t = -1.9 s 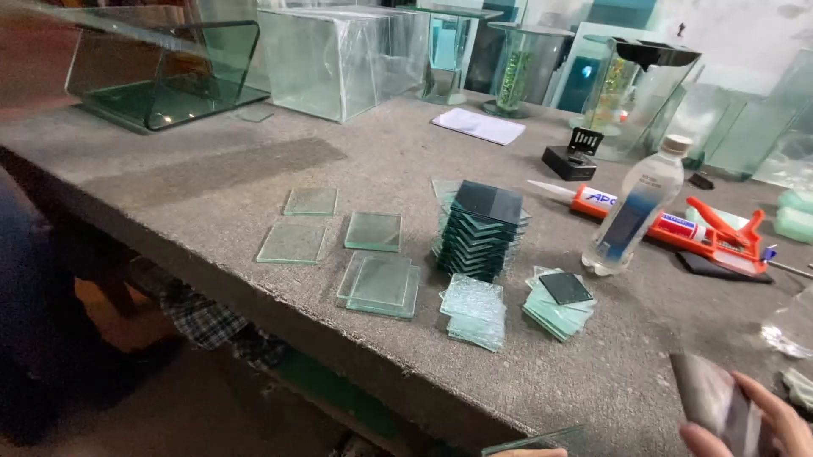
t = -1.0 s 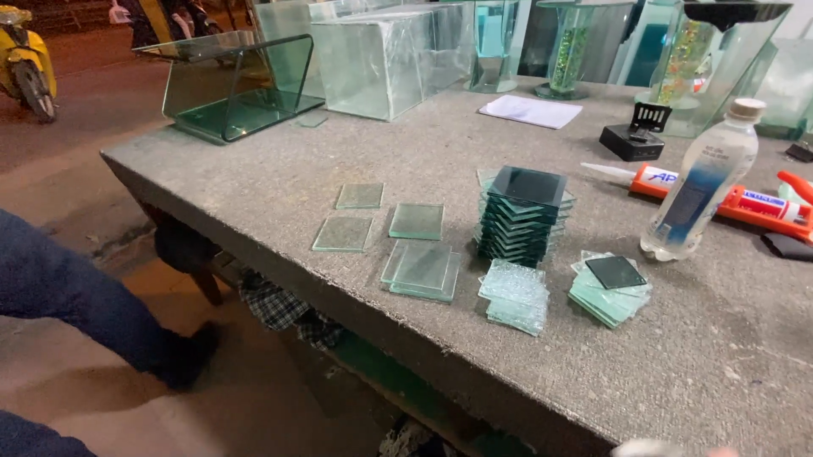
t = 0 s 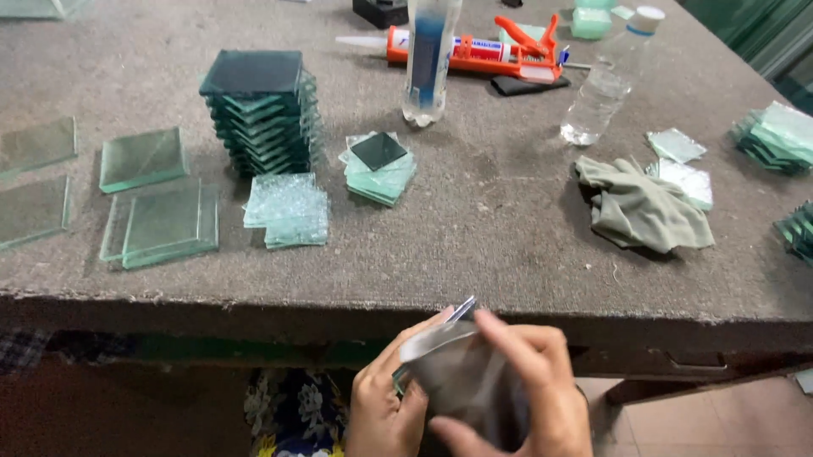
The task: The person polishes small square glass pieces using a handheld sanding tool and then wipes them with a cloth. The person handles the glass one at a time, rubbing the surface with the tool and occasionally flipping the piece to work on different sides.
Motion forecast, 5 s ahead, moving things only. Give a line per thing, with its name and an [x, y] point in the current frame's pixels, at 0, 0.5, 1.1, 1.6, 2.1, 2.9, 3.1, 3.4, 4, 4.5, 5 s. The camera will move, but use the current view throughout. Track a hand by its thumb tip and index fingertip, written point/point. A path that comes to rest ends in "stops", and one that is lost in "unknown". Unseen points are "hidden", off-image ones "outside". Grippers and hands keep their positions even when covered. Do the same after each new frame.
clear square glass piece: [436, 340] [428, 360] [427, 379] [424, 379] [434, 317] [442, 312] [448, 303] [441, 286] [449, 255] [464, 271] [462, 276]
folded gray sanding disc: [467, 381] [520, 348] [515, 375] [513, 400] [516, 352] [523, 295] [463, 362] [496, 284] [472, 281] [510, 240] [536, 228]
left hand: [432, 367]/[449, 324] [423, 374]/[442, 330] [419, 385]/[438, 347] [414, 402]/[455, 359] [429, 326]/[459, 297] [433, 331]/[458, 300] [431, 323]/[457, 291] [435, 288]/[452, 258] [439, 279]/[453, 249] [437, 282]/[461, 264] [429, 285]/[464, 265]
right hand: [440, 415]/[489, 313] [480, 381]/[533, 285] [473, 411]/[532, 317] [478, 447]/[526, 341] [482, 386]/[529, 289] [499, 323]/[523, 242] [455, 391]/[471, 288] [470, 320]/[488, 230] [463, 315]/[475, 223] [489, 281]/[508, 198] [507, 269]/[538, 191]

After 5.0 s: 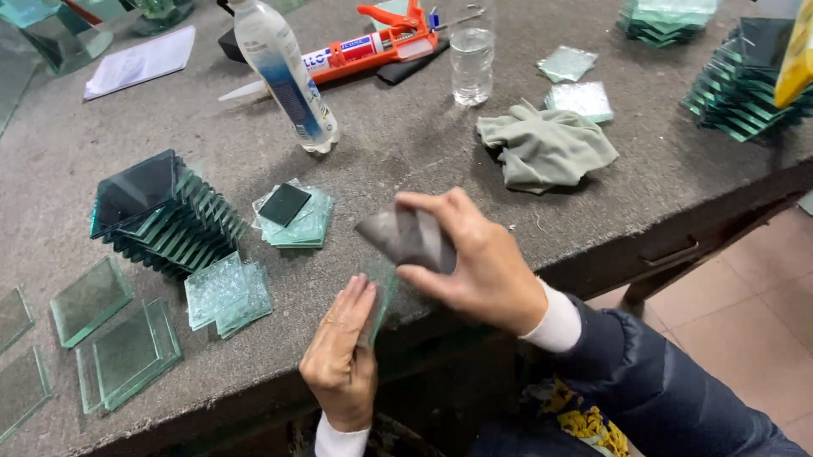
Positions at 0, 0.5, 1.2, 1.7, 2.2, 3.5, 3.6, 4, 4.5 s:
clear square glass piece: [377, 300] [360, 306] [340, 286] [323, 347] [334, 353] [354, 343] [353, 343] [375, 349] [393, 340]
folded gray sanding disc: [409, 240] [390, 244] [302, 339] [349, 290] [403, 279] [416, 343] [406, 401] [410, 366] [404, 400]
left hand: [352, 320]/[373, 291] [357, 316]/[358, 285] [338, 320]/[340, 328] [321, 340]/[329, 311] [334, 366]/[338, 334] [334, 339]/[347, 313] [339, 338]/[353, 313] [358, 342]/[376, 319] [381, 343]/[396, 326]
right hand: [400, 286]/[396, 208] [383, 290]/[381, 210] [315, 369]/[290, 283] [347, 323]/[338, 234] [395, 325]/[380, 236] [415, 386]/[402, 290] [409, 437]/[387, 336] [415, 418]/[397, 308] [419, 442]/[400, 332]

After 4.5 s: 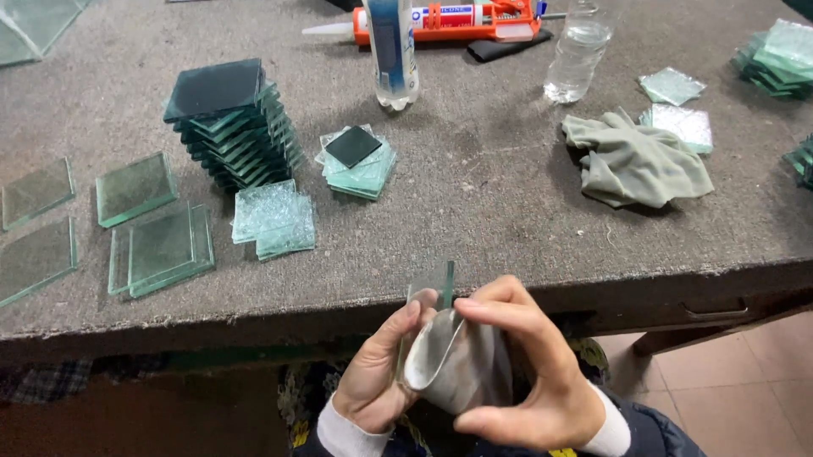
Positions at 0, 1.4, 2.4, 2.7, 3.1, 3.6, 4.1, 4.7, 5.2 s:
clear square glass piece: [429, 311] [398, 296] [401, 310] [398, 313] [393, 317] [396, 306] [393, 313] [397, 316] [388, 313]
folded gray sanding disc: [460, 364] [428, 347] [509, 266] [467, 313] [429, 350] [434, 349] [456, 326] [492, 292] [477, 319]
left hand: [416, 310]/[435, 298] [379, 297]/[386, 267] [376, 305]/[384, 277] [378, 307]/[385, 279] [372, 306]/[378, 278] [373, 311]/[380, 279] [376, 309]/[380, 278] [377, 307]/[384, 280] [371, 305]/[378, 277]
right hand: [467, 411]/[472, 295] [429, 363]/[443, 315] [479, 287]/[533, 219] [453, 335]/[488, 276] [424, 380]/[447, 325] [436, 373]/[452, 328] [452, 346]/[476, 291] [462, 333]/[502, 266] [455, 351]/[491, 288]

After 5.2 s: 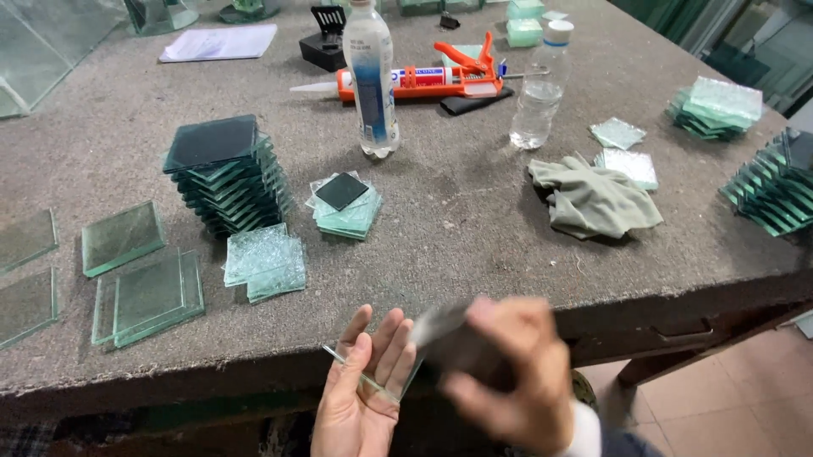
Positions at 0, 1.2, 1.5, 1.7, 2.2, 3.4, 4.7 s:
clear square glass piece: [379, 348] [401, 357] [387, 362] [393, 370] [384, 379] [413, 387] [417, 388]
folded gray sanding disc: [465, 347] [491, 322] [469, 355] [475, 368] [458, 391] [503, 246] [472, 241]
left hand: [362, 340]/[367, 313] [376, 351]/[389, 324] [367, 355]/[381, 326] [369, 358]/[383, 331] [370, 366]/[388, 342] [394, 373]/[412, 352] [397, 376]/[414, 354]
right hand: [446, 380]/[476, 316] [468, 359]/[499, 277] [451, 388]/[481, 306] [456, 400]/[480, 310] [456, 429]/[450, 332] [518, 279]/[511, 238] [478, 248]/[460, 216]

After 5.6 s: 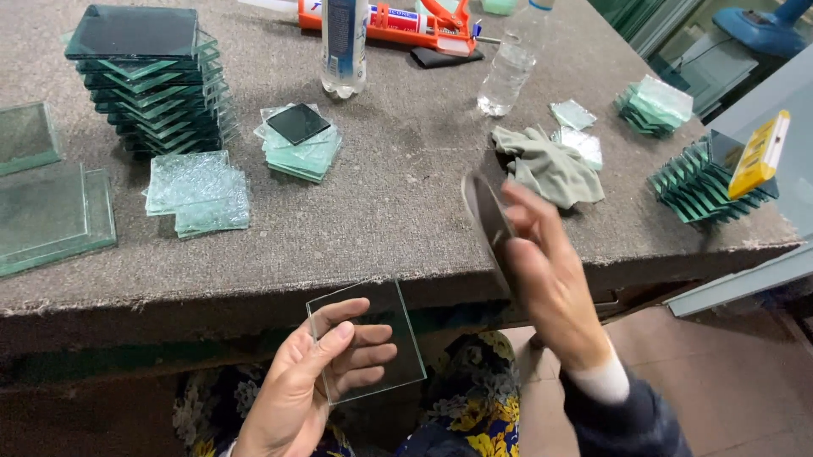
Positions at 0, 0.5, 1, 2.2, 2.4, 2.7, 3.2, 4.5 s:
clear square glass piece: [366, 341] [353, 339] [365, 343] [343, 351] [368, 372] [343, 349] [333, 346] [351, 369]
folded gray sanding disc: [493, 235] [424, 225] [415, 232] [381, 412] [451, 291] [405, 391] [400, 405] [426, 314]
left hand: [349, 326]/[367, 307] [336, 320]/[354, 301] [347, 328]/[367, 311] [331, 325]/[348, 312] [349, 335]/[370, 325] [328, 324]/[343, 310] [318, 324]/[336, 308] [336, 336]/[357, 319]
right hand: [512, 239]/[502, 191] [448, 247]/[454, 183] [414, 269]/[424, 191] [387, 442]/[398, 341] [437, 326]/[454, 251] [398, 426]/[423, 341] [400, 440]/[417, 345] [422, 368]/[438, 275]

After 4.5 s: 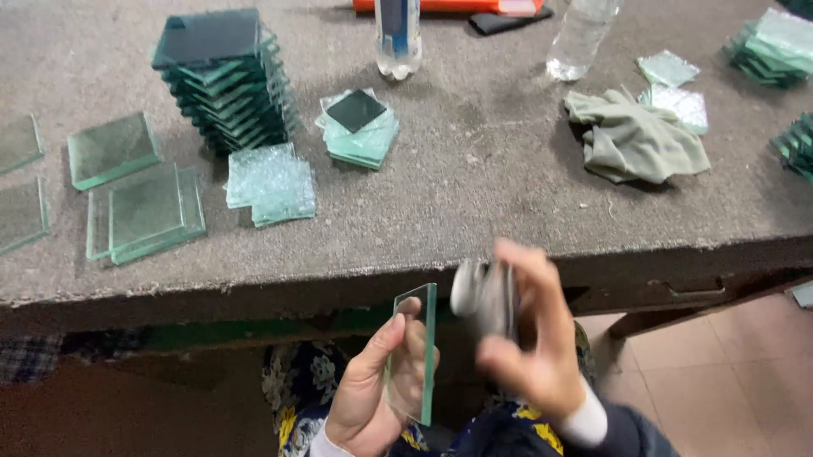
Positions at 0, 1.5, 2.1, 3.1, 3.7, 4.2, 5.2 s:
clear square glass piece: [413, 353] [391, 262] [397, 276] [433, 286] [418, 283] [427, 287] [470, 330]
folded gray sanding disc: [488, 302] [518, 233] [471, 328] [542, 226] [497, 291] [540, 263] [641, 187]
left hand: [398, 320]/[417, 304] [366, 257]/[375, 216] [381, 265]/[377, 236] [409, 286]/[410, 267] [407, 289]/[417, 259] [411, 287]/[418, 257] [451, 321]/[450, 288]
right hand: [484, 358]/[500, 261] [479, 265]/[534, 197] [452, 348]/[507, 291] [517, 275]/[554, 186] [486, 335]/[515, 232] [586, 239]/[507, 205] [701, 179]/[595, 145]

